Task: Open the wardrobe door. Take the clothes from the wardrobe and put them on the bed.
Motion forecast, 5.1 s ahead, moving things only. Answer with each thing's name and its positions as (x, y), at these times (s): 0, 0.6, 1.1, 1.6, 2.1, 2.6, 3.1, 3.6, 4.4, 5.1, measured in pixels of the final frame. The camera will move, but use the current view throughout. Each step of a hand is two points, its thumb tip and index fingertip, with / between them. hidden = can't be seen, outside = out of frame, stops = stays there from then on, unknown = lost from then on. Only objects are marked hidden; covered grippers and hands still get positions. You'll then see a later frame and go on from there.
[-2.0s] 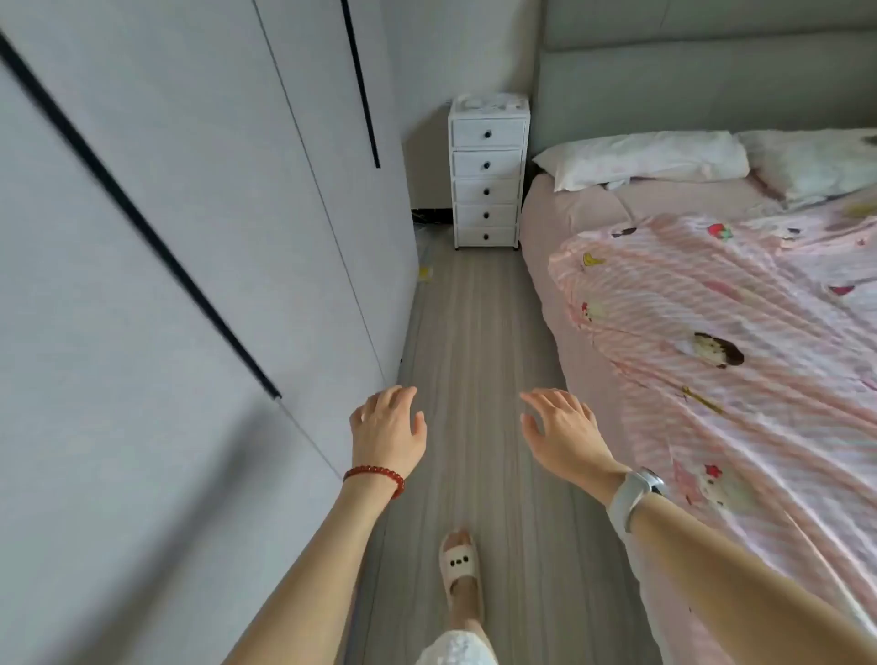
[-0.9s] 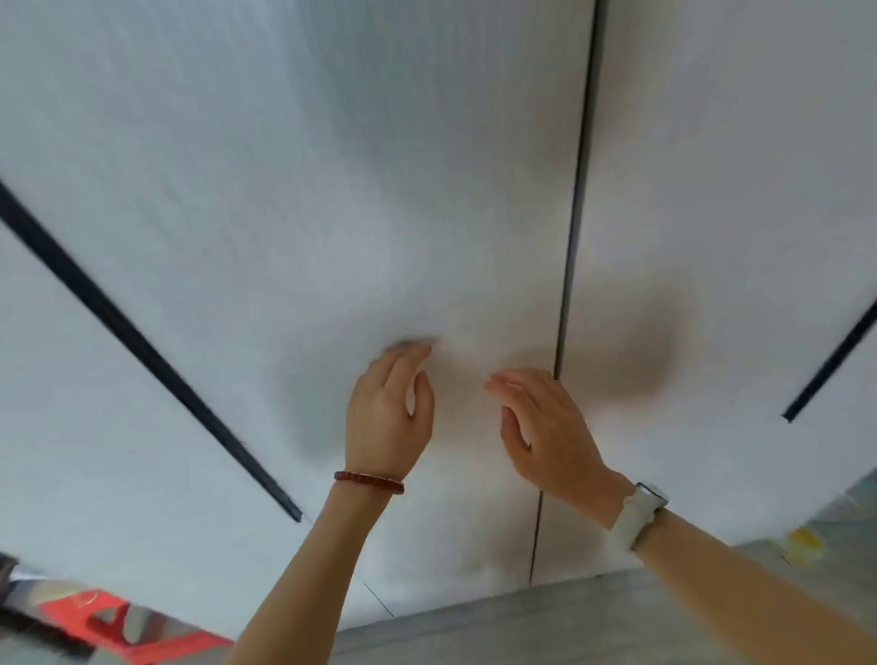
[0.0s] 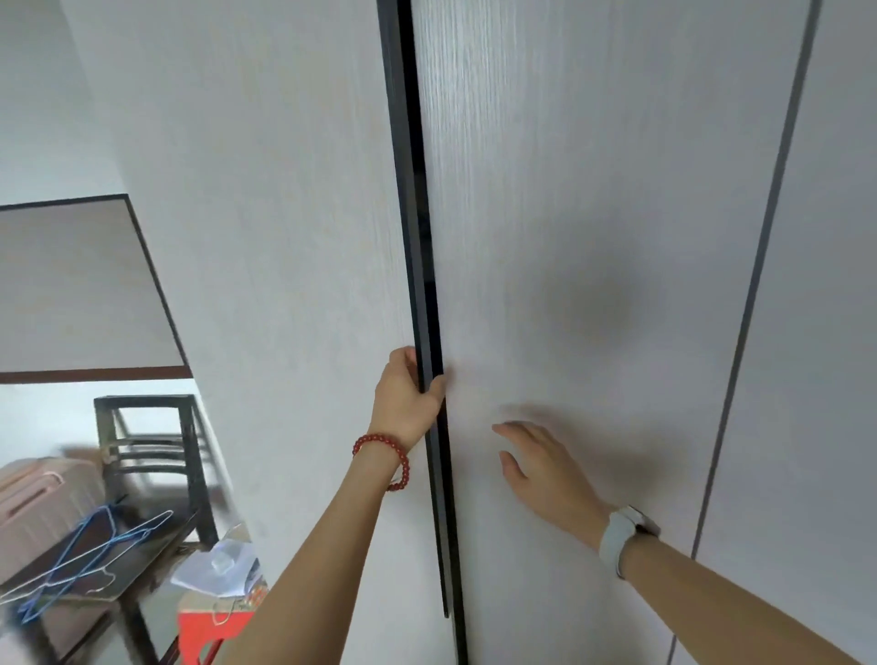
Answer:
wardrobe door with long black handle: (288, 302) (79, 482) outside outside outside hidden hidden hidden hidden hidden
plain wardrobe door without handle: (589, 315) (589, 315) (589, 315) (589, 315) (579, 326) (733, 480) outside outside stops
black collared shirt on hanger: hidden hidden hidden hidden hidden (615, 365) (615, 365) (615, 365) (619, 382) (570, 417)
left hand: (442, 371)/(425, 357) outside outside (414, 354)/(387, 315) (452, 378)/(448, 320) (718, 551)/(747, 450) outside (634, 410)/(658, 389) (588, 345)/(599, 328) (583, 354)/(598, 337)
right hand: (503, 445)/(493, 422) outside/(65, 619) (141, 593)/(119, 586) (503, 385)/(492, 340) (492, 418)/(501, 368) (702, 626)/(750, 535) outside (756, 488)/(753, 440) (618, 336)/(629, 323) (622, 429)/(619, 430)

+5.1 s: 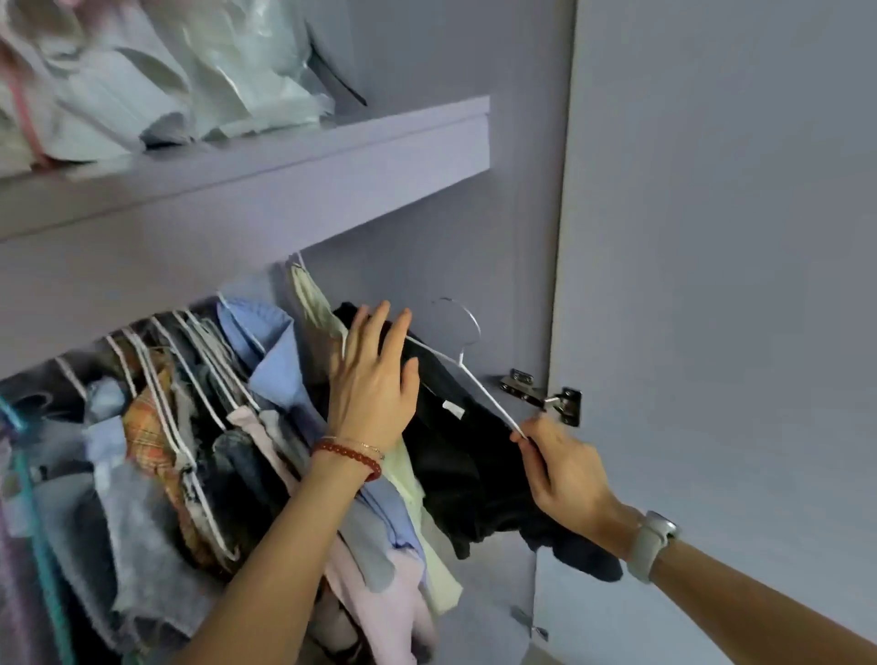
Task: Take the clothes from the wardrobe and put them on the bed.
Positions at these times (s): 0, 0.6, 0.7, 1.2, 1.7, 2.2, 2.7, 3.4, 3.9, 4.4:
cream dress with black bows on hanger: (411, 507) (411, 507) (411, 507) (411, 507) (411, 507) (411, 507) (411, 507) (416, 451) (409, 427) outside
left hand: (413, 358)/(406, 319) outside unknown

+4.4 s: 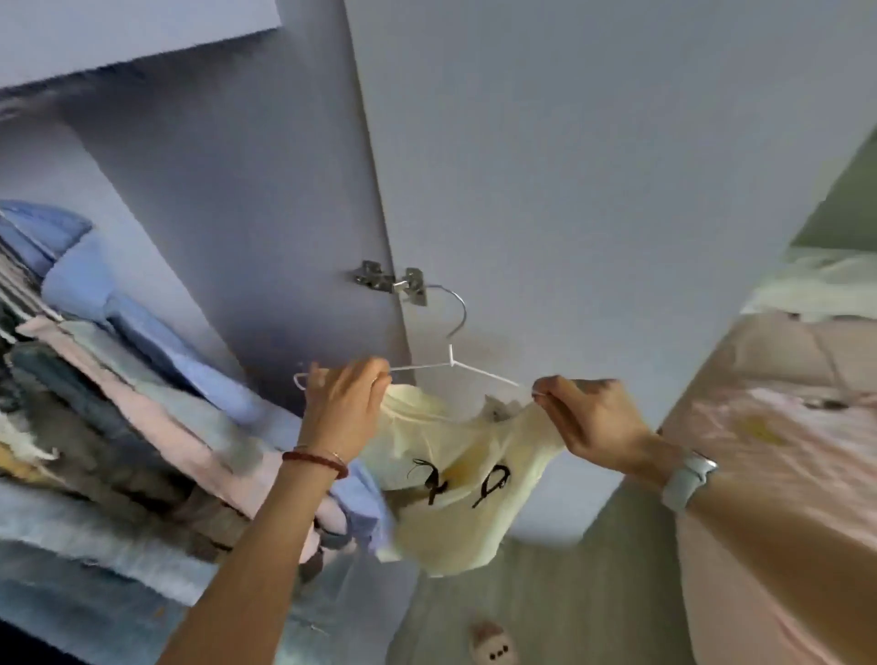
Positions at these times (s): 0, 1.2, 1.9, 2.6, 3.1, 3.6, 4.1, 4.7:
cream dress with black bows on hanger: (459, 480) hidden outside outside stops
blue button-up shirt on hanger: (192, 377) (192, 377) (192, 377) (192, 377) (192, 377) (192, 377) (219, 363) (436, 476)

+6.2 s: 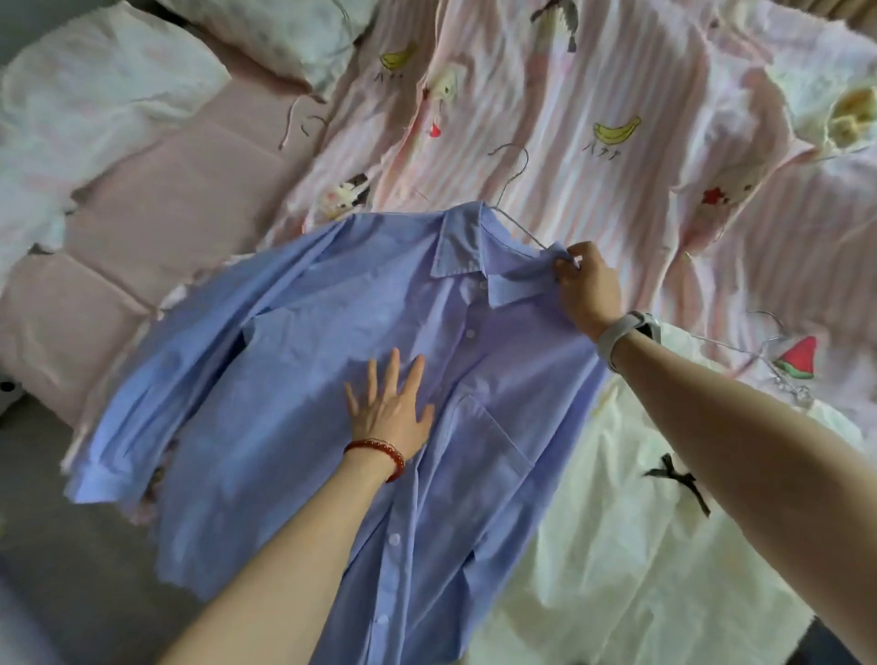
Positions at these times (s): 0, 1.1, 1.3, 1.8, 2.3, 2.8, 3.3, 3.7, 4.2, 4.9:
blue button-up shirt on hanger: (384, 425) (350, 390) stops
left hand: (428, 398)/(416, 350) outside unknown
right hand: (566, 258)/(568, 254) outside unknown

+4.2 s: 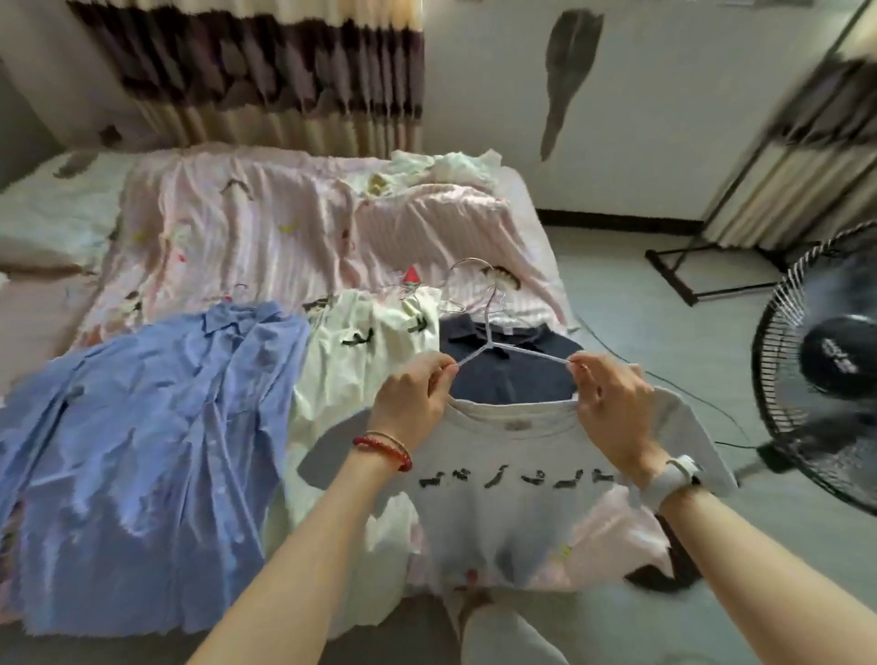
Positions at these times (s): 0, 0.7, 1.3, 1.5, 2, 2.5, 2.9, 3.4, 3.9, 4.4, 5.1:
grey T-shirt with dog print on hanger: (510, 487) (525, 358) (503, 334) hidden hidden hidden hidden hidden hidden hidden hidden
pink printed long-sleeve shirt on hanger: hidden hidden hidden hidden hidden hidden hidden hidden outside outside (154, 376)
left hand: (448, 369)/(447, 368) (488, 300)/(483, 282) (250, 372)/(236, 364) outside unknown
right hand: (577, 354)/(571, 361) (542, 301)/(545, 289) (333, 323)/(323, 327) (110, 516)/(98, 517) unknown

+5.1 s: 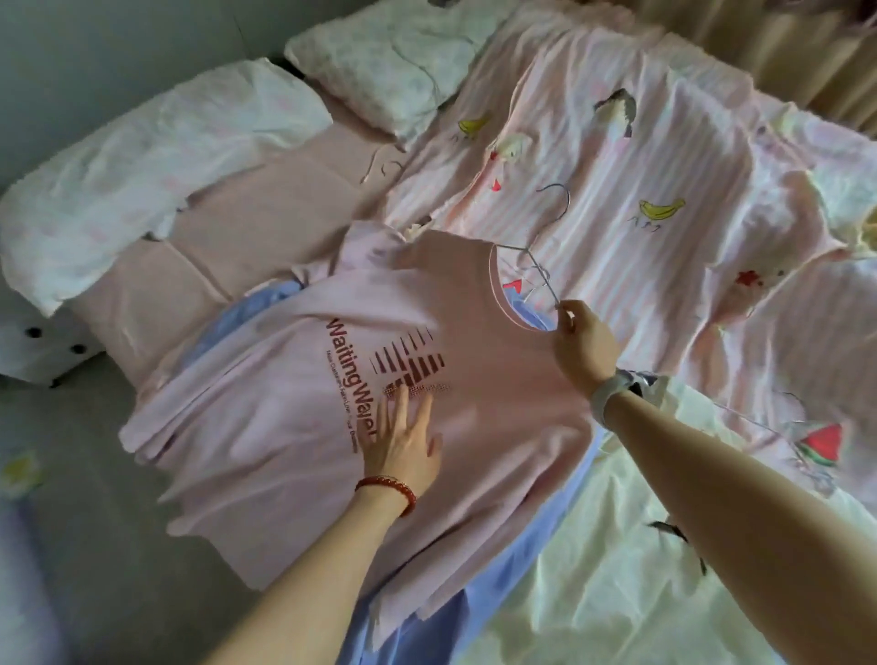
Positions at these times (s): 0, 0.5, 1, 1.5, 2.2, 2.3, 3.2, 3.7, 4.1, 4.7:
pink printed long-sleeve shirt on hanger: (384, 411) (373, 417) (338, 470) stops
left hand: (436, 426)/(428, 383) (383, 413)/(373, 371) outside unknown
right hand: (568, 312)/(560, 307) (494, 363)/(498, 330) outside unknown

